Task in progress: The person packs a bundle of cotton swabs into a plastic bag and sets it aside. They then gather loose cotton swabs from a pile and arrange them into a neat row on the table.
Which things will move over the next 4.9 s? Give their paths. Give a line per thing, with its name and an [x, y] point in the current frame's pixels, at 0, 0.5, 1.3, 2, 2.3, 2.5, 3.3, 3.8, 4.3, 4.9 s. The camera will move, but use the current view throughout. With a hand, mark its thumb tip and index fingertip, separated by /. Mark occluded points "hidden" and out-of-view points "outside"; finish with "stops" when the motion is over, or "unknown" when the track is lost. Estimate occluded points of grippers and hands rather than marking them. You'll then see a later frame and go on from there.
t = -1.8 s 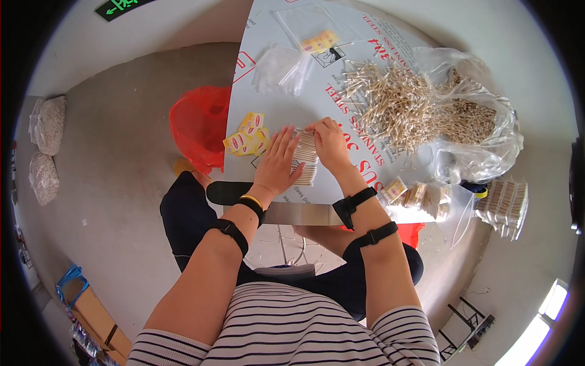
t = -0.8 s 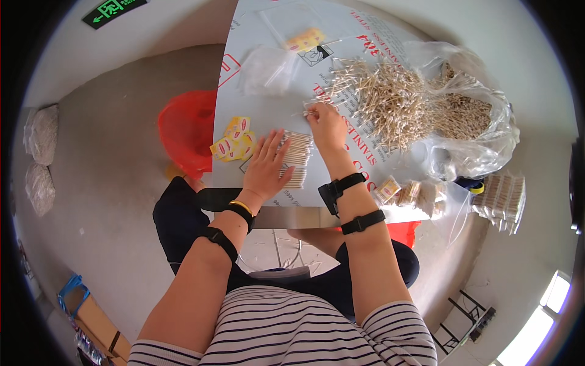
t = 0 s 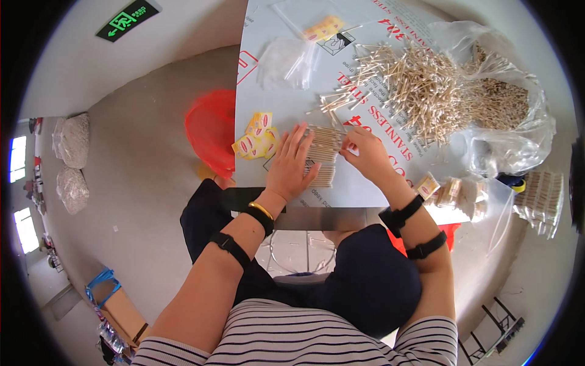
wooden cotton swab: hidden hidden [334, 120] [337, 136] [326, 143] [325, 147] hidden hidden hidden hidden
wooden cotton swab: hidden hidden hidden hidden hidden hidden hidden [331, 100] [340, 82] [321, 122]
left hand: [318, 162]/[312, 131] [307, 156]/[306, 132] [320, 117]/[326, 114] [336, 133]/[330, 132] [321, 130]/[318, 129] [315, 137]/[313, 135] [333, 113]/[334, 108] [326, 101]/[324, 99] [336, 88]/[334, 85] [323, 122]/[319, 108]
right hand: [341, 154]/[347, 147] [340, 141]/[347, 132] [348, 142]/[353, 141] [343, 146]/[343, 146] [333, 154]/[334, 156] [334, 159]/[334, 157] [412, 231]/[413, 229] [412, 216]/[414, 216] [349, 119]/[353, 118] [354, 122]/[356, 120]

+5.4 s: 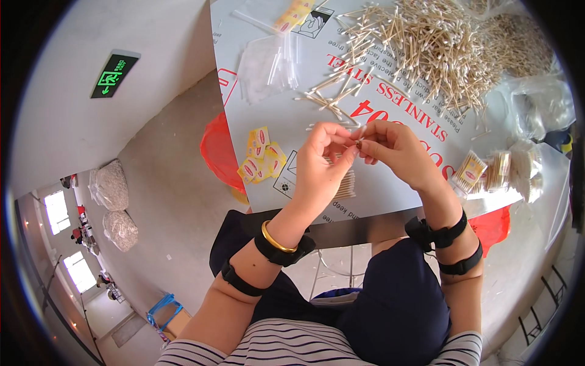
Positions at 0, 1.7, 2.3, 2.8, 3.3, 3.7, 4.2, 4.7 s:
wooden cotton swab: hidden hidden hidden hidden [338, 92] [340, 112] [383, 137] hidden
left hand: [355, 149]/[345, 135] [321, 106]/[314, 100] [314, 109]/[313, 104] [338, 103]/[334, 98] [329, 103]/[327, 101] [328, 114]/[322, 101] [338, 125]/[335, 102] [322, 99]/[330, 86]
right hand: [361, 142]/[358, 141] [438, 188]/[440, 186] [363, 103]/[359, 97] [367, 101]/[366, 98] [360, 100]/[352, 82] [358, 115]/[353, 109] [395, 148]/[386, 146] [494, 253]/[493, 248]

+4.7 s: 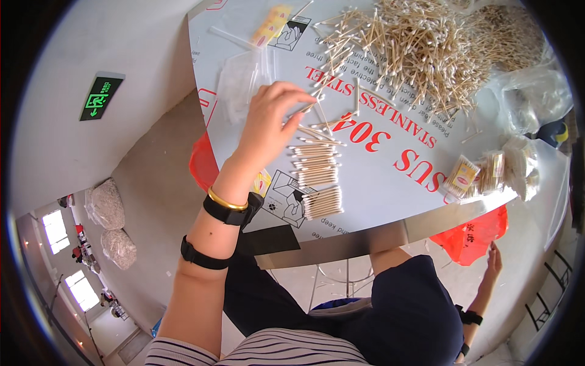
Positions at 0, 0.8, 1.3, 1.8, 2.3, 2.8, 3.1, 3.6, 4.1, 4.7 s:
left hand: [301, 114]/[308, 101] [282, 116]/[285, 107] [288, 135]/[288, 127] [291, 133]/[287, 131] [290, 104]/[289, 102] [290, 120]/[296, 112] [322, 151]/[304, 111] [331, 149]/[309, 100] [326, 149]/[309, 101] [290, 152]/[265, 108]
right hand: [493, 250]/[491, 244] [455, 253]/[452, 256] [403, 169]/[402, 172] [350, 115]/[347, 110] [339, 120]/[340, 116] [341, 120]/[340, 114] [339, 135]/[329, 102] [350, 136]/[349, 95] [347, 138]/[345, 99] [309, 153]/[316, 104]

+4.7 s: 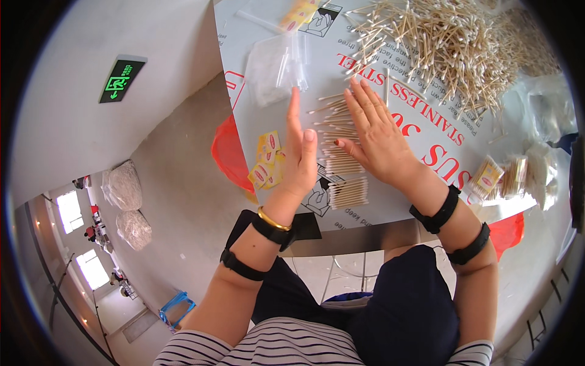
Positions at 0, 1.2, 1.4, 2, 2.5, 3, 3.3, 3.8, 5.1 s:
left hand: [322, 138]/[296, 91] [334, 120]/[336, 88] [355, 148]/[343, 101] [376, 173]/[351, 113] [341, 159]/[307, 112] [350, 161]/[313, 113] [345, 152]/[312, 109] [342, 136]/[314, 93] [328, 163]/[305, 125]
right hand: [338, 141]/[348, 91] [397, 151]/[384, 130] [398, 155]/[385, 132] [395, 159]/[386, 134] [359, 176]/[378, 120] [340, 180]/[367, 120] [342, 178]/[369, 119] unknown

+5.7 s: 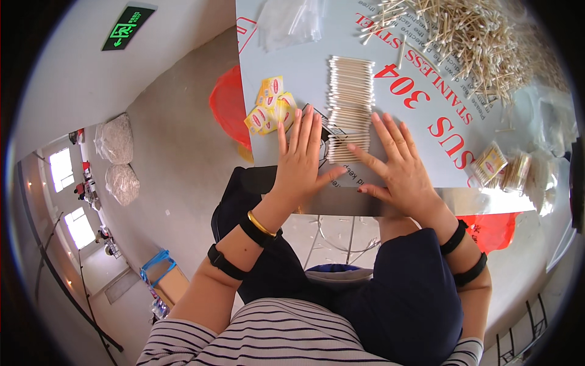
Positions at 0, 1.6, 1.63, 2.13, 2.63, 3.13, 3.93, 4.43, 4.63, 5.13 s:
wooden cotton swab: [402, 52] [402, 52] [402, 52] [402, 52] [395, 55] [368, 59] [364, 52] stops
wooden cotton swab: hidden hidden hidden hidden [368, 28] [365, 47] [353, 27] [366, 39] [364, 44] hidden
left hand: [346, 167]/[316, 114] [334, 101]/[333, 77] [333, 110]/[332, 84] [351, 127]/[341, 88] [363, 42]/[358, 23] [346, 48]/[343, 46] [339, 34]/[337, 31] [356, 42]/[352, 37] [353, 47]/[350, 47] [355, 48]/[352, 47]
right hand: [361, 187]/[351, 141] [385, 141]/[380, 116] [386, 137]/[379, 113] [407, 97]/[394, 71] [407, 52]/[402, 45] [382, 58]/[385, 55] [389, 32]/[382, 23] [408, 36]/[406, 26] [406, 37]/[406, 32] [374, 37]/[373, 32]

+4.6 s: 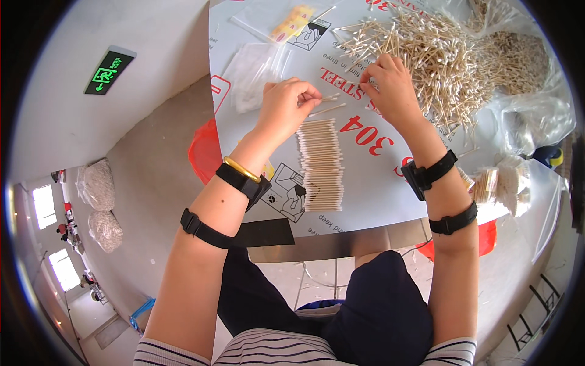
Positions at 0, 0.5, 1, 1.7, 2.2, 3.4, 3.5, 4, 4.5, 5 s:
wooden cotton swab: hidden hidden [334, 86] [329, 107] [330, 117] [482, 258] [484, 264] hidden hidden hidden
left hand: [318, 102]/[316, 102] [320, 103]/[317, 102] [312, 89]/[318, 84] [317, 112]/[313, 108] [309, 121]/[313, 113] [367, 113]/[366, 82] [369, 113]/[370, 82] [358, 97]/[356, 96] [330, 80]/[326, 78] [331, 84]/[329, 78]
right hand: [366, 84]/[366, 78] [336, 89]/[336, 84] [356, 90]/[349, 85] [351, 108]/[351, 107] [364, 118]/[357, 111] [473, 259]/[470, 256] [476, 264]/[472, 262] [481, 261]/[481, 257] [472, 250]/[470, 247] [469, 249]/[467, 247]

